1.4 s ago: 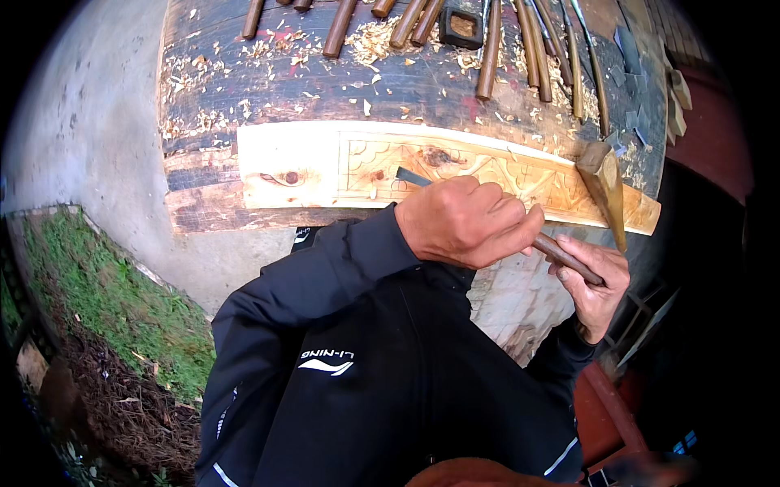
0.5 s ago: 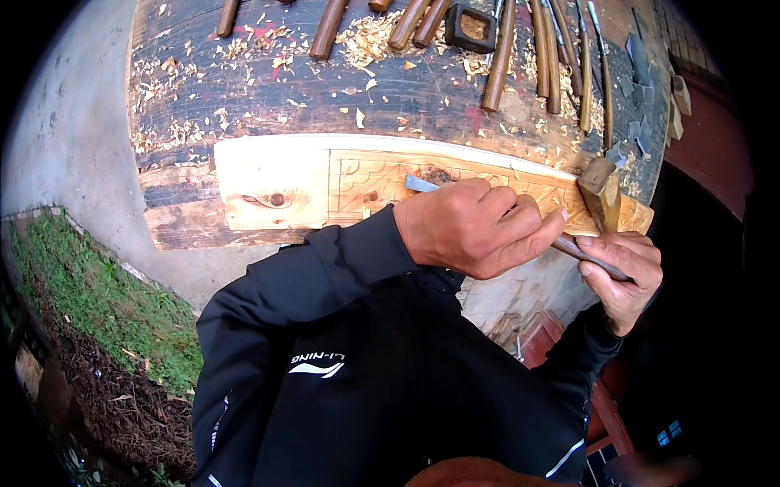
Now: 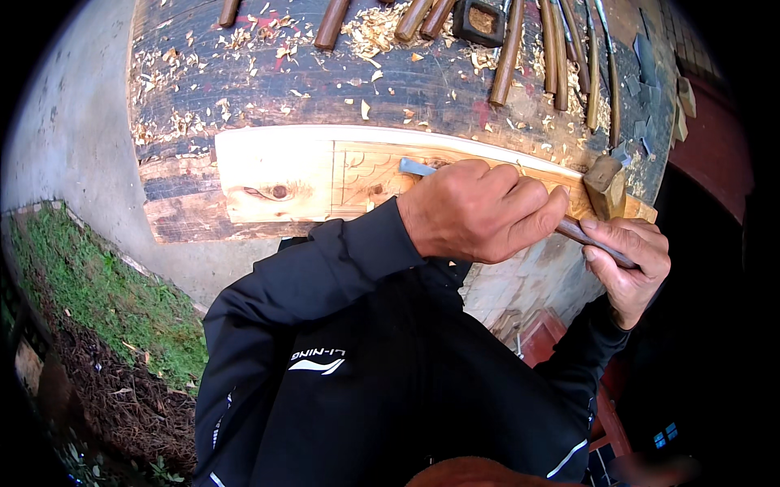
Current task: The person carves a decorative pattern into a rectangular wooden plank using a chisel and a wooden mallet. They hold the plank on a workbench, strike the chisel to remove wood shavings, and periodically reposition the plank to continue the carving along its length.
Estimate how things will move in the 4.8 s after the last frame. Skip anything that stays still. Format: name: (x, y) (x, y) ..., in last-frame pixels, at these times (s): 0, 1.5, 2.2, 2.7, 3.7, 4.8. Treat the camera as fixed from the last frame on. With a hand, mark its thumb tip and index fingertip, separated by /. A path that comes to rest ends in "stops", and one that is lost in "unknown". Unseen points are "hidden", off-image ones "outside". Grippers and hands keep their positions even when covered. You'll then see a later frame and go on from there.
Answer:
flat chisel with dark wooden handle: (558, 224) (555, 216) (554, 239) (558, 218) (549, 234) (547, 206)
left hand: (529, 216)/(560, 189) (543, 231)/(545, 188) (540, 248)/(548, 205) (546, 233)/(549, 188) (516, 227)/(547, 203) (531, 220)/(540, 177)
right hand: (579, 251)/(586, 218) (577, 247)/(586, 213) (573, 271)/(584, 236) (586, 246)/(592, 212) (564, 265)/(577, 238) (576, 231)/(581, 203)

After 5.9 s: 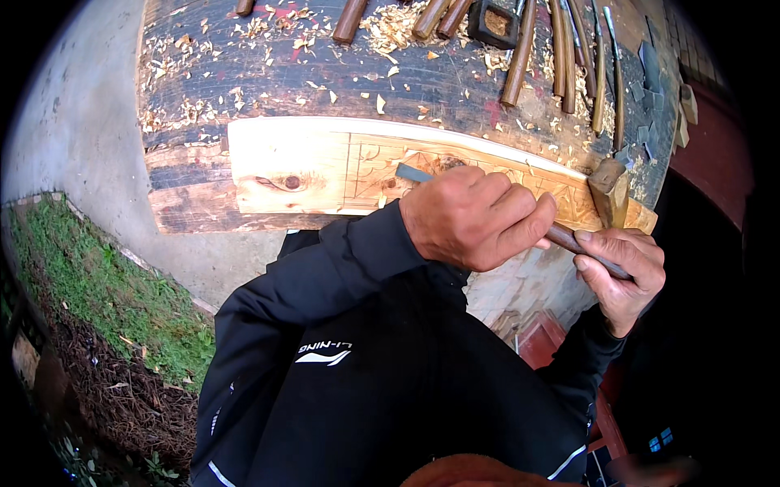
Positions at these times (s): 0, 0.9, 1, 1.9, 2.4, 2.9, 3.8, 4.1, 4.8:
flat chisel with dark wooden handle: (551, 231) (543, 228) (544, 239) (520, 270) (545, 238) (565, 206) (557, 229) (554, 213) (557, 184)
left hand: (530, 236)/(548, 198) (535, 241)/(539, 197) (532, 248)/(541, 204) (518, 300)/(522, 235) (530, 246)/(540, 203) (530, 200)/(573, 174) (535, 242)/(559, 206) (534, 225)/(557, 181) (542, 202)/(555, 157)
right hand: (569, 262)/(581, 232) (559, 265)/(576, 235) (557, 275)/(575, 244) (531, 308)/(551, 287) (569, 263)/(574, 243) (599, 251)/(610, 218) (577, 256)/(587, 233) (579, 238)/(588, 212) (594, 200)/(594, 179)

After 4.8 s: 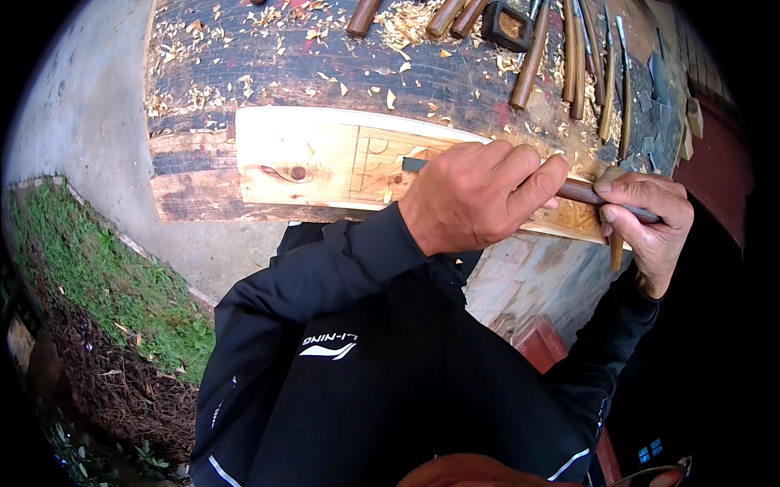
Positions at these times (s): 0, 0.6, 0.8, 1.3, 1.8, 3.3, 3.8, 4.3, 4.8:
flat chisel with dark wooden handle: (563, 189) (560, 180) (560, 177) (555, 183) (537, 216) (543, 246) (602, 99) (613, 84) (533, 175)
left hand: (547, 206)/(562, 162) (544, 196)/(552, 159) (543, 192)/(552, 155) (541, 206)/(543, 163) (534, 239)/(513, 201) (519, 253)/(532, 230) (399, 166)/(394, 150) (297, 114)/(290, 107) (429, 281)/(429, 254)
right hand: (598, 207)/(600, 186) (594, 195)/(592, 173) (593, 190)/(592, 170) (584, 200)/(587, 179) (566, 239)/(573, 222) (568, 277)/(585, 245) (637, 163)/(647, 143) (645, 181)/(666, 160) (569, 248)/(573, 212)

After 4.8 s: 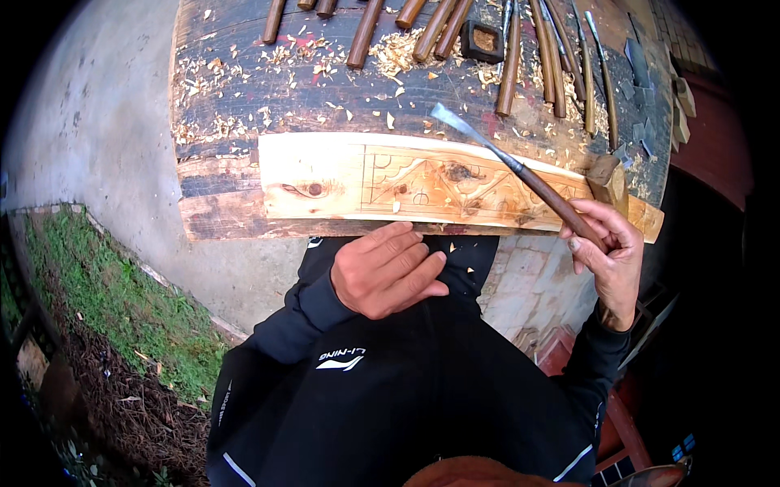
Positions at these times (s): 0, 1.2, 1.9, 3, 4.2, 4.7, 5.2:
flat chisel with dark wooden handle: (526, 175) (534, 203) (531, 194) (516, 225) (527, 225) (523, 205) (519, 192)
left hand: (440, 283)/(437, 257) (524, 225)/(529, 185) (523, 209)/(524, 178) (523, 248)/(502, 206) (517, 237)/(515, 200) (518, 225)/(514, 183) (519, 211)/(507, 178)
right hand: (570, 238)/(569, 203) (578, 230)/(570, 196) (579, 217)/(568, 184) (552, 255)/(548, 223) (558, 246)/(556, 217) (564, 226)/(555, 195) (564, 207)/(551, 181)

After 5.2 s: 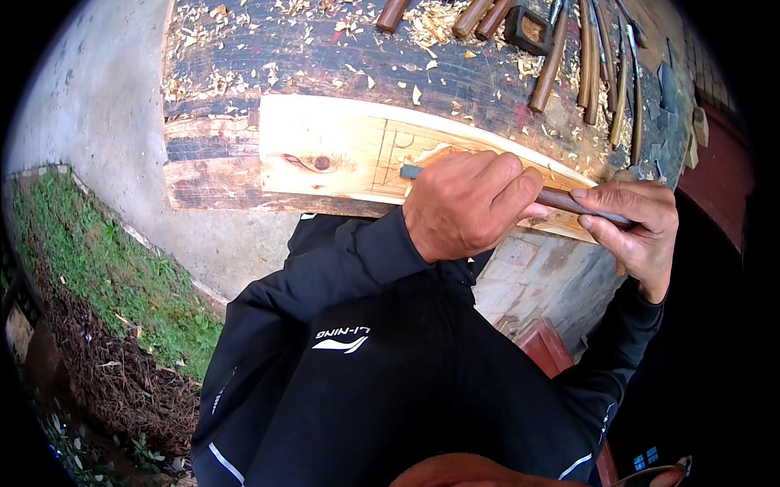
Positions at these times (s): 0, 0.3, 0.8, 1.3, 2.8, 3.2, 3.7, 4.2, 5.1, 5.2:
flat chisel with dark wooden handle: (542, 196) (541, 194) (540, 198) (538, 196) (541, 207) (540, 206) (542, 208) stops
left hand: (539, 215)/(534, 180) (536, 210)/(532, 178) (537, 215)/(534, 179) (536, 217)/(528, 182) (533, 222)/(535, 188) (537, 223)/(535, 187) (538, 221)/(533, 187) (529, 229)/(530, 190) stops
right hand: (584, 219)/(578, 192) (582, 212)/(577, 187) (579, 218)/(576, 192) (571, 222)/(572, 195) (577, 230)/(578, 202) (577, 230)/(578, 201) (577, 230)/(578, 202) (565, 245)/(575, 211) (570, 239)/(576, 209) (571, 238)/(577, 208)

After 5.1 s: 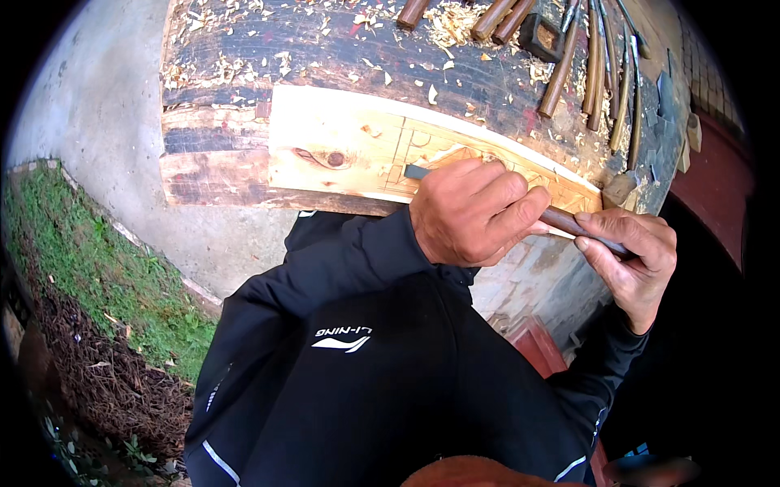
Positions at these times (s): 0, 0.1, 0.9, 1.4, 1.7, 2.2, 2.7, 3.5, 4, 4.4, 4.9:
flat chisel with dark wooden handle: (546, 215) (546, 214) (547, 231) (540, 238) (538, 240) (544, 243) (536, 243) (519, 266) (515, 273) (504, 287) (541, 252)
left hand: (536, 227)/(545, 192) (538, 224)/(544, 189) (527, 238)/(552, 207) (533, 256)/(540, 215) (533, 256)/(541, 215) (539, 262)/(546, 222) (541, 274)/(534, 226) (522, 294)/(500, 251) (516, 308)/(497, 246) (514, 311)/(490, 258) (533, 267)/(543, 230)
right hand: (575, 240)/(582, 212) (576, 239)/(583, 211) (573, 262)/(581, 238) (566, 269)/(574, 249) (557, 276)/(574, 254) (565, 278)/(577, 256) (561, 281)/(570, 263) (548, 318)/(546, 289) (539, 332)/(539, 300) (520, 333)/(532, 313) (559, 291)/(575, 266)

